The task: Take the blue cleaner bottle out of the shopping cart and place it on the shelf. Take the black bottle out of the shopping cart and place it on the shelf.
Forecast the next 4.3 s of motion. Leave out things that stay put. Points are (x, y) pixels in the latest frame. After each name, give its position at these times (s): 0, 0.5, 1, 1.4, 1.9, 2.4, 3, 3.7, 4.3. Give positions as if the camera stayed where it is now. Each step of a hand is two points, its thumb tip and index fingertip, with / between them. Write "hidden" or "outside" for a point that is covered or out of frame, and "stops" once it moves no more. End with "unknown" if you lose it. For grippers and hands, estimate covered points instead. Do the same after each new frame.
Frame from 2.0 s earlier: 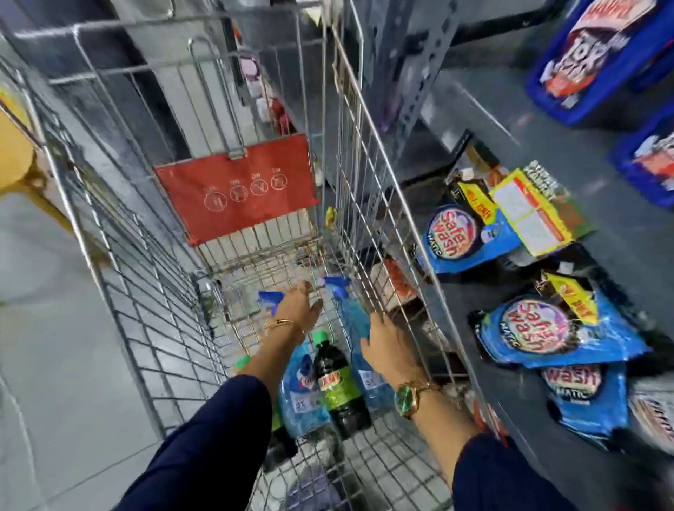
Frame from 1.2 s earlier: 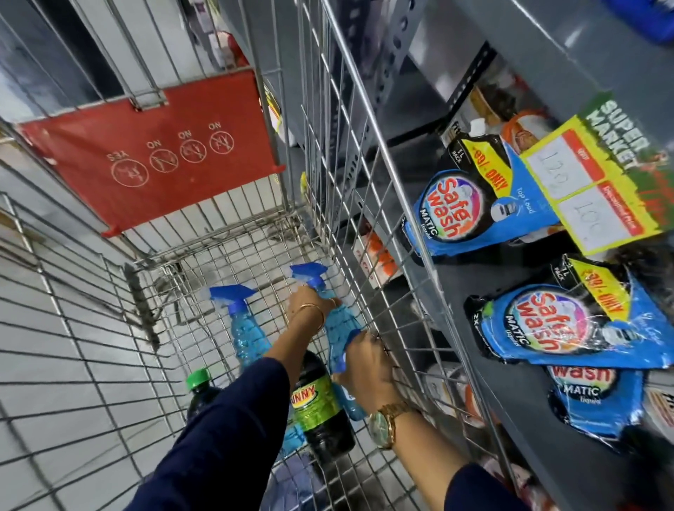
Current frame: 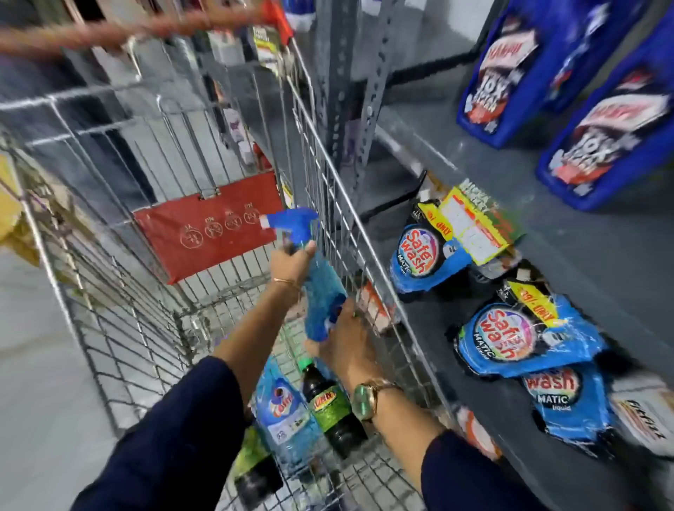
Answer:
blue Colin spray bottle: (321, 290) (405, 175) hidden hidden hidden hidden hidden hidden hidden
left hand: (314, 244)/(311, 248) outside unknown
right hand: (308, 340)/(349, 293) (329, 277)/(427, 188) unknown

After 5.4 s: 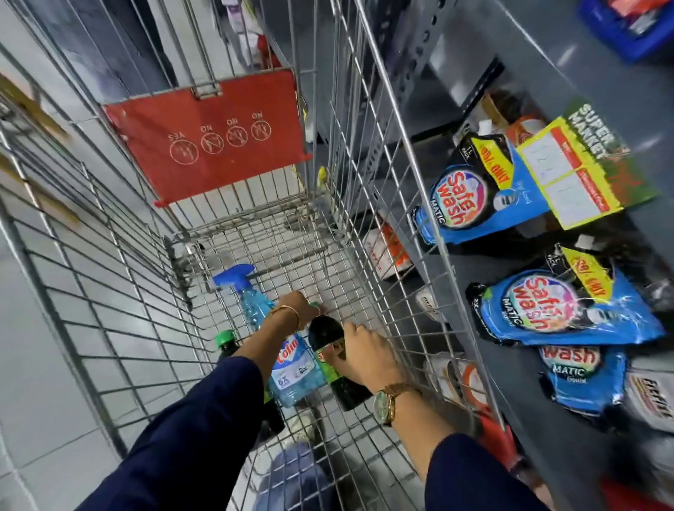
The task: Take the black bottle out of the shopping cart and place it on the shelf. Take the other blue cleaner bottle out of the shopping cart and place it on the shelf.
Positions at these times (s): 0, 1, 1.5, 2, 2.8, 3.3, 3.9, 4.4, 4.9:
black Sunny bottle with green cap: (336, 358) (322, 274) hidden hidden hidden hidden hidden hidden hidden
left hand: (320, 307)/(304, 320) (306, 180)/(284, 188) unknown
right hand: (321, 349)/(346, 324) (299, 305)/(318, 267) unknown

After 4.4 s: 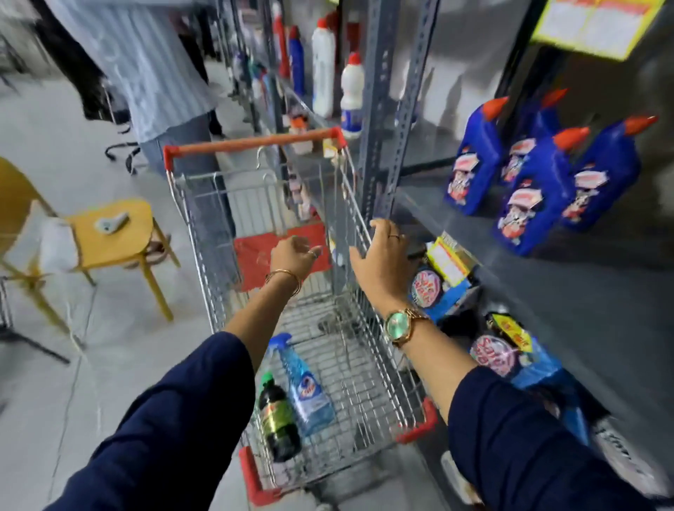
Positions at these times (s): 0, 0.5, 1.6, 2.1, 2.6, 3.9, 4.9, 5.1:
blue Colin spray bottle: (304, 388) (303, 379) (308, 340) (328, 272) hidden hidden hidden hidden
left hand: (321, 248)/(309, 245) (293, 342)/(279, 350) (307, 311)/(294, 320) (323, 219)/(313, 225) outside unknown
right hand: (354, 245)/(372, 227) (308, 393)/(329, 368) (310, 366)/(319, 356) (343, 306)/(343, 291) (659, 82)/outside unknown

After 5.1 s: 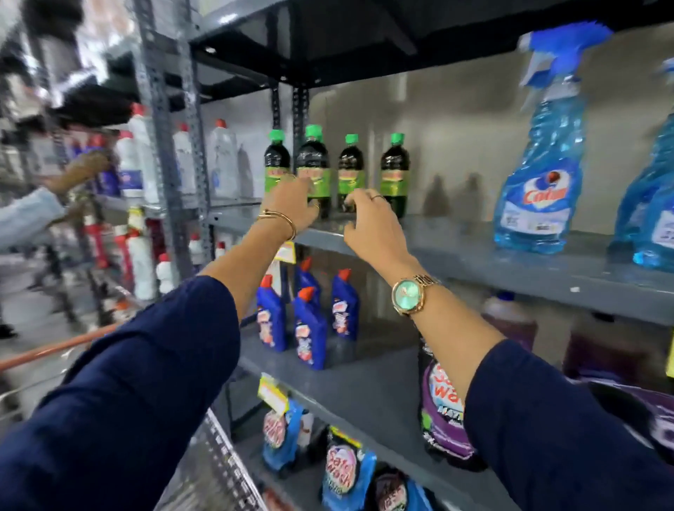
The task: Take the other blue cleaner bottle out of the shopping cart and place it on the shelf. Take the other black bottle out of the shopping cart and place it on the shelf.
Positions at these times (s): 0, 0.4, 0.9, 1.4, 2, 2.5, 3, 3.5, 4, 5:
black Sunny bottle with green cap: outside outside outside outside outside outside (126, 469) (207, 304) (317, 170) (366, 178)
left hand: (309, 201)/(308, 193) (167, 311)/(173, 307) (117, 492)/(107, 495) outside outside outside (139, 404)/(138, 393) (212, 235)/(195, 226) (349, 102)/(314, 75) (370, 134)/(362, 131)
right hand: (352, 222)/(349, 201) (220, 305)/(213, 291) (151, 472)/(150, 463) outside outside outside (126, 485)/(143, 455) (196, 317)/(220, 299) (303, 180)/(327, 173) (355, 187)/(375, 177)

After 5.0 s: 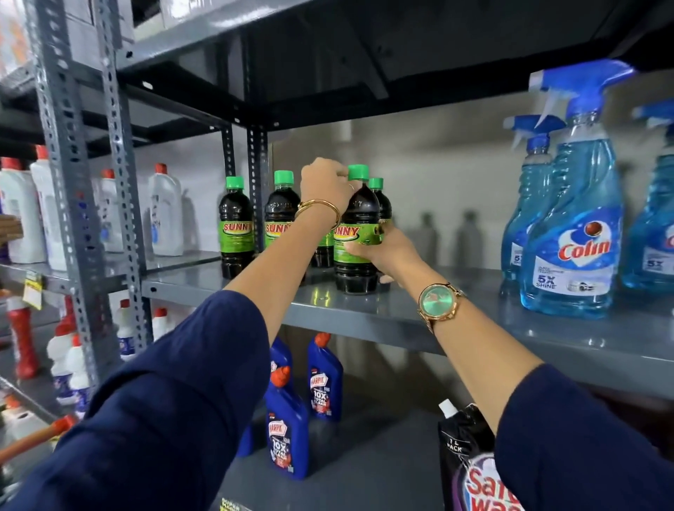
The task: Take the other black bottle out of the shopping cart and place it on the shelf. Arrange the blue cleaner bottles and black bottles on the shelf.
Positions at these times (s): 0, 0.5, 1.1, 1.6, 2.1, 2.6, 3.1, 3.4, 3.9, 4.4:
blue Colin spray bottle: (575, 211) (575, 211) (575, 211) (570, 211) (564, 210) (564, 210) (561, 216) stops
left hand: (359, 181)/(348, 177) (359, 215)/(357, 191) (469, 303)/(449, 302) (494, 339)/(460, 334) (495, 339)/(461, 336) (499, 326)/(462, 331) (621, 339)/(580, 349) (631, 343)/(583, 355) (631, 347)/(584, 360) (477, 316)/(439, 336)
right hand: (344, 243)/(364, 229) (386, 245)/(409, 221) (566, 234)/(573, 209) (544, 275)/(597, 249) (537, 276)/(581, 254) (555, 265)/(606, 233) outside outside outside (619, 225)/(655, 180)

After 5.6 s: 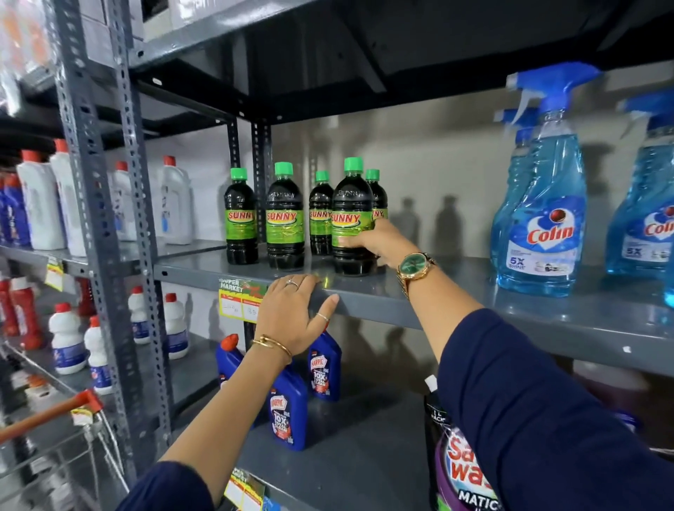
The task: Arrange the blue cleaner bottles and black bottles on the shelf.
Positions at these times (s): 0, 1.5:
left hand: (334, 296)/(316, 284) (268, 287)/(251, 266)
right hand: (334, 243)/(351, 230) (268, 251)/(302, 236)

